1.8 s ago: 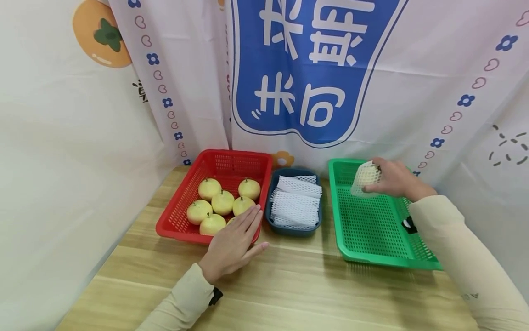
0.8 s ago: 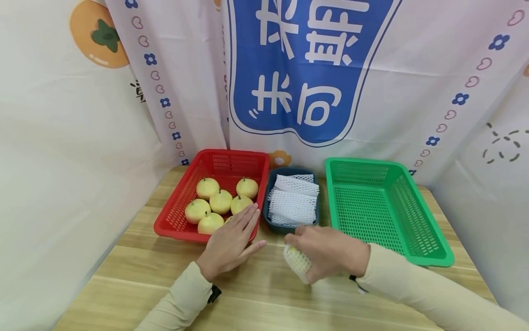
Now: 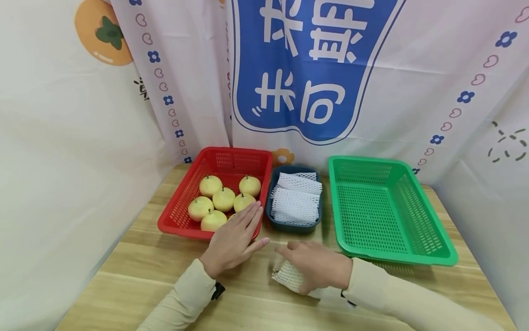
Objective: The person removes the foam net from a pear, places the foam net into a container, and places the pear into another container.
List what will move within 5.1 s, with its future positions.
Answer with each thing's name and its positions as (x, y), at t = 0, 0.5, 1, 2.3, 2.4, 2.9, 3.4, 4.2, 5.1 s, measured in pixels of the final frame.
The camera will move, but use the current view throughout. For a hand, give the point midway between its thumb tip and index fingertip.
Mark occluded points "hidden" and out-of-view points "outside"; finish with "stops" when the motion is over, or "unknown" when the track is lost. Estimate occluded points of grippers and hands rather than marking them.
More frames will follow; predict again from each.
yellow pear: (292, 274) (293, 275) (293, 274) (289, 272) (290, 273) (282, 272) stops
white foam net: (289, 276) (289, 275) (291, 274) (292, 273) (294, 274) (296, 272) (310, 263) (299, 166) (286, 170)
left hand: (258, 225) (262, 237) (271, 271) (281, 269) (283, 268) (279, 271) stops
right hand: (281, 270) (282, 274) (280, 274) (281, 270) (281, 269) (283, 271) (305, 261) (301, 166) (289, 168)

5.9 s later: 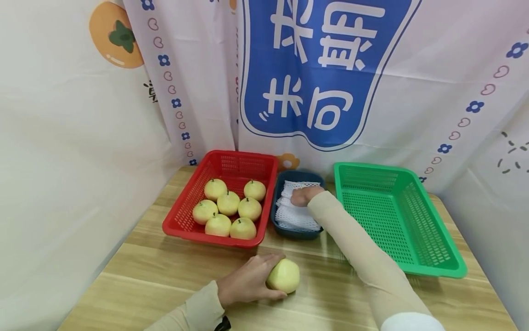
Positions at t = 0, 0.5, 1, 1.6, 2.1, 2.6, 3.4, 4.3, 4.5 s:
yellow pear: (283, 277) (283, 275) (284, 275) (284, 274) (284, 275) (286, 281) (243, 180) (239, 175) (239, 178)
left hand: (280, 275) (280, 274) (280, 273) (280, 273) (280, 273) (281, 281) (239, 186) (233, 178) (234, 180)
right hand: (286, 194) (290, 175) (302, 176) (321, 221) (324, 234) stops

